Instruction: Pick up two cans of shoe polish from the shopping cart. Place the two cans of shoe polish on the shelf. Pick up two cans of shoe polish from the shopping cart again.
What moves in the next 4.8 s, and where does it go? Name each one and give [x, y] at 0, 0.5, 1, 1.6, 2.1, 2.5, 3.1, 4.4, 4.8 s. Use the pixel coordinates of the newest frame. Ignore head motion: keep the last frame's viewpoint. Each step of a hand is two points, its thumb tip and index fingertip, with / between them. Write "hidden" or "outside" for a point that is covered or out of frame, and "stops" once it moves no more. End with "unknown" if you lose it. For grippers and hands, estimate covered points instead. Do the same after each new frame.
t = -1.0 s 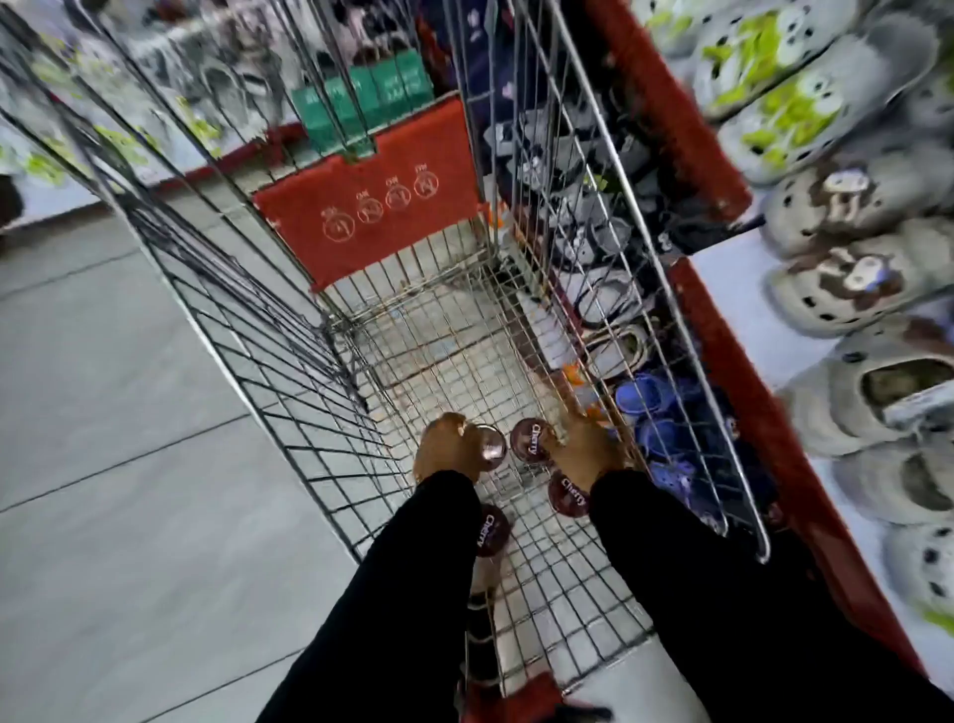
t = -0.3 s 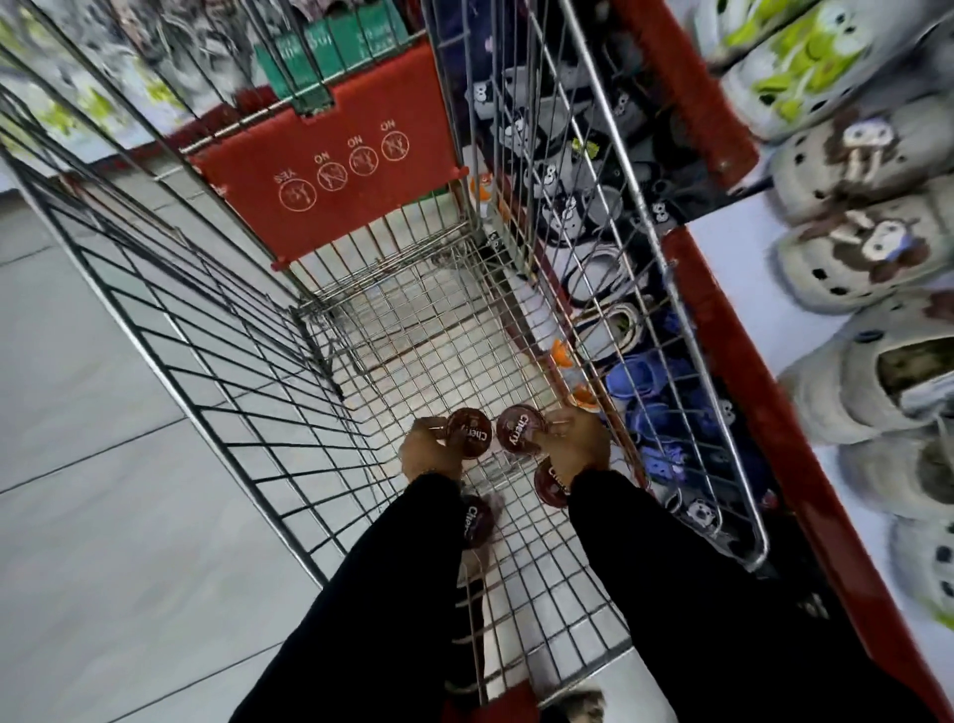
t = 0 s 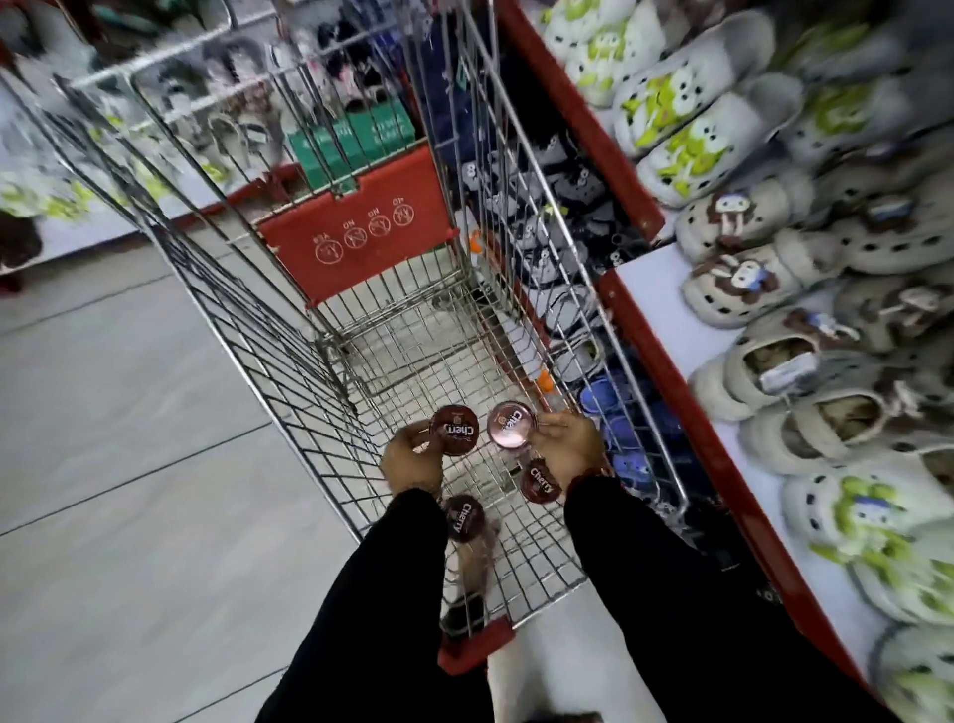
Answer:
round maroon Cherry shoe polish tin: [455, 429] [539, 429] hidden hidden hidden hidden hidden hidden hidden
round maroon Cherry shoe polish tin: [511, 425] [669, 424] hidden hidden hidden hidden hidden hidden hidden
left hand: [442, 431]/[433, 429] [512, 436]/[490, 416] outside unknown
right hand: [521, 435]/[537, 426] [709, 461]/[723, 436] unknown

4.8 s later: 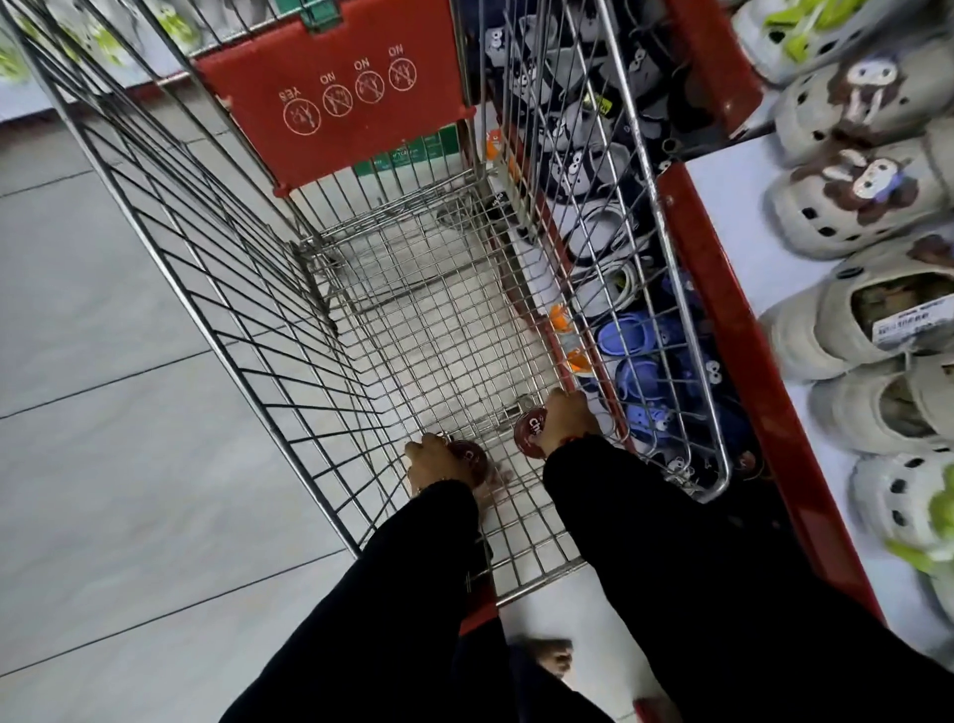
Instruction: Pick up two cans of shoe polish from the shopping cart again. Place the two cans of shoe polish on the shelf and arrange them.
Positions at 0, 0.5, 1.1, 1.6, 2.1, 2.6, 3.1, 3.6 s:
round maroon Cherry shoe polish tin: [467, 462] [461, 450] [529, 402] hidden hidden hidden hidden hidden
round maroon Cherry shoe polish tin: [537, 432] [537, 428] [679, 371] hidden hidden hidden hidden hidden
left hand: [463, 460]/[435, 449] [451, 449]/[436, 447] [512, 437]/[489, 414] unknown
right hand: [535, 409]/[548, 395] [548, 426]/[561, 406] [739, 424]/[753, 389] unknown

